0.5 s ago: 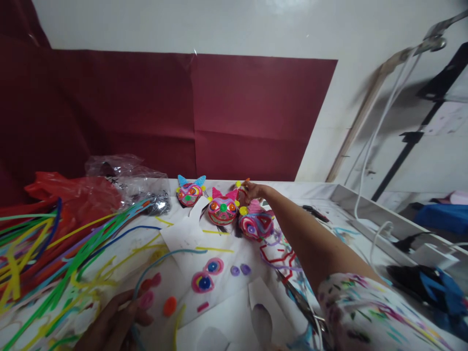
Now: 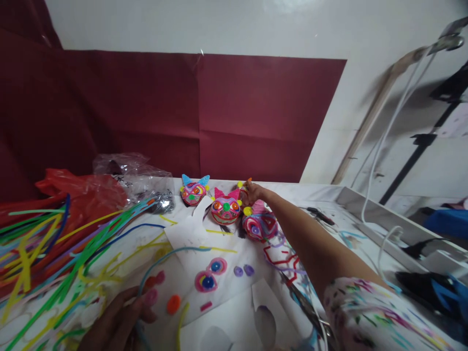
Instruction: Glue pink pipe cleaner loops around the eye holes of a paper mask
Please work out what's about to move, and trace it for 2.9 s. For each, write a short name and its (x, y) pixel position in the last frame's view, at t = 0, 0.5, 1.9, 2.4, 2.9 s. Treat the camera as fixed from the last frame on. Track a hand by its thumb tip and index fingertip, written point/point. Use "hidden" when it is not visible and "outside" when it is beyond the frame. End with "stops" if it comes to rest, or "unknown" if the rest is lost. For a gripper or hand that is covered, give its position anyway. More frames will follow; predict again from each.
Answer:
light blue pipe cleaner: hidden (151, 266) (178, 299) (196, 308) (207, 306)
craft animal head with orange ears: (244, 193) (244, 193) (246, 209) stops

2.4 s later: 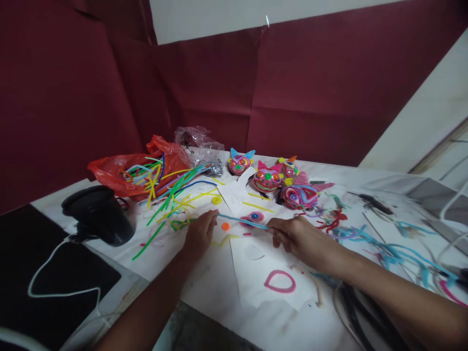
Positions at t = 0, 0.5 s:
right hand: (276, 235)/(275, 247) (292, 246)/(282, 249)

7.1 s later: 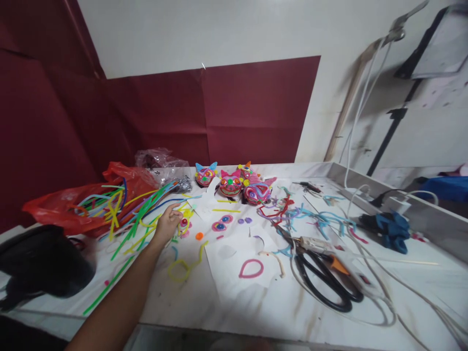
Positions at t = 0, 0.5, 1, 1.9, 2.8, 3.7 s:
small yellow pipe cleaner coil: (188, 213) (188, 213) (188, 213) (195, 217) stops
left hand: (185, 215)/(183, 202) (185, 216)/(182, 207) (191, 220)/(188, 209) (196, 222)/(190, 223) (191, 216)/(189, 219) (193, 218)/(190, 222)

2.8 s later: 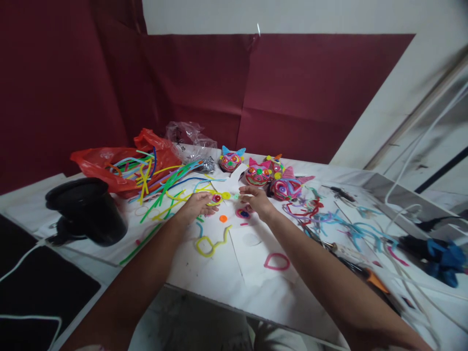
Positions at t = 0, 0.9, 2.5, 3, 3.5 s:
yellow eye piece with red gem: (216, 199) (216, 200) hidden (218, 213) (218, 213)
small yellow pipe cleaner coil: (225, 196) (225, 196) (228, 209) (226, 202) (224, 200)
left hand: (218, 196)/(215, 199) (219, 199)/(214, 201) (229, 216)/(222, 212) (228, 206)/(220, 203) (227, 206)/(220, 204)
right hand: (236, 188)/(237, 189) (237, 193)/(237, 196) (234, 212)/(234, 212) (268, 198)/(270, 199) (263, 237)/(257, 237)

